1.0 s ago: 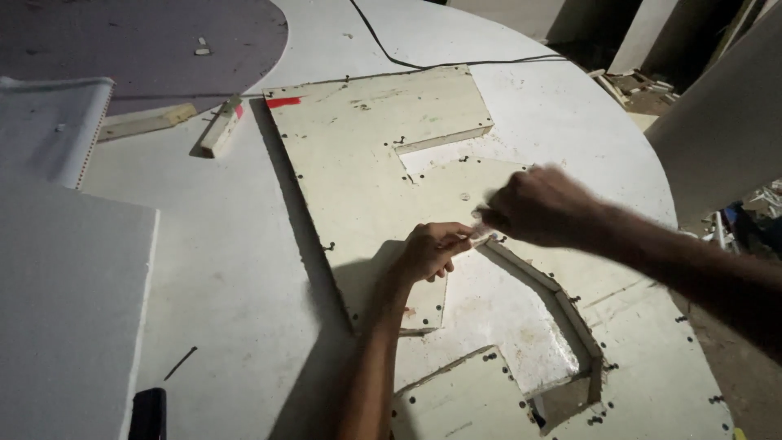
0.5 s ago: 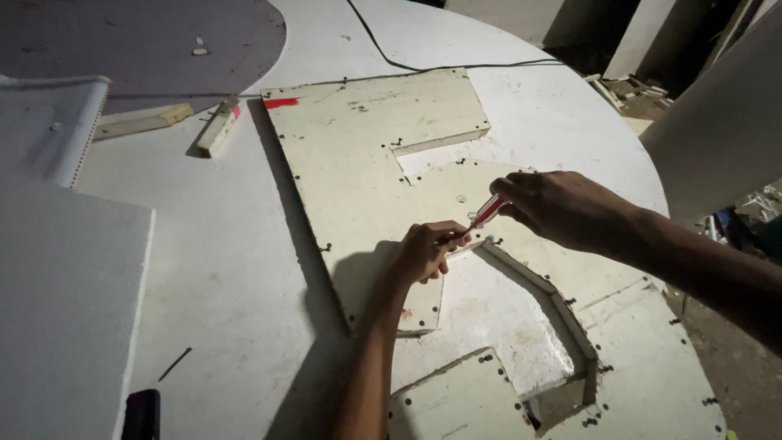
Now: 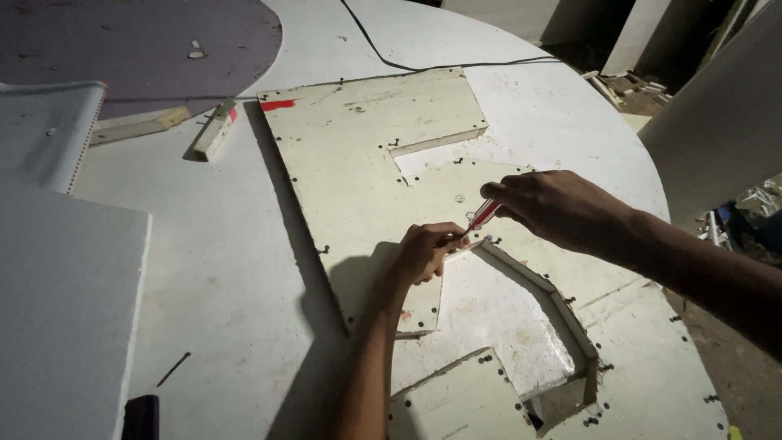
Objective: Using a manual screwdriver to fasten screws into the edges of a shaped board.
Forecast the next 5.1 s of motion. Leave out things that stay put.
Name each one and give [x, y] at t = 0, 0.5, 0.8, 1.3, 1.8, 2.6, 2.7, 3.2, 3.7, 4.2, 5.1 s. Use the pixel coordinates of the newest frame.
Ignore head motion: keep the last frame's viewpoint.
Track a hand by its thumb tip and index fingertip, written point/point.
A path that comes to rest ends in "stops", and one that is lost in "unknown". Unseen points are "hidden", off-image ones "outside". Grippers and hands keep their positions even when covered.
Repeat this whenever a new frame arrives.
left hand: [459, 244]/[465, 244] [453, 246]/[459, 250] [467, 238]/[470, 231] [465, 239]/[471, 236] [458, 242]/[468, 240] [459, 241]/[468, 236] [460, 243]/[468, 239] [458, 240]/[466, 238] [460, 238]/[469, 231] [477, 234]/[481, 221] [490, 244]/[492, 220]
right hand: [503, 215]/[484, 199] [496, 224]/[493, 216] [476, 213]/[502, 228] [493, 222]/[502, 219] [506, 219]/[498, 212] [500, 226]/[494, 216] [497, 224]/[491, 213] [496, 224]/[490, 212] [492, 216]/[500, 216] [494, 219]/[490, 207] [500, 238]/[514, 226]

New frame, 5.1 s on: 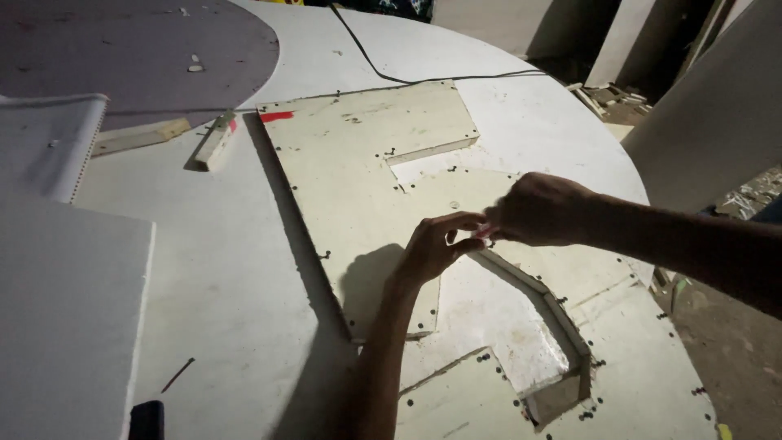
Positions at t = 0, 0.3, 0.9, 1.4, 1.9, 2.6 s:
red-handled screwdriver: [484, 231] [492, 237] [483, 229] [469, 227] [476, 235] [531, 193]
left hand: [485, 248]/[487, 225] [489, 251]/[485, 238] [483, 234]/[486, 225] [477, 242]/[477, 232] [485, 246]/[490, 230] [538, 187]/[522, 223]
right hand: [495, 242]/[507, 230] [494, 228]/[512, 238] [487, 220]/[505, 225] [479, 233]/[485, 220] [486, 229]/[504, 232] [708, 391]/[690, 394]

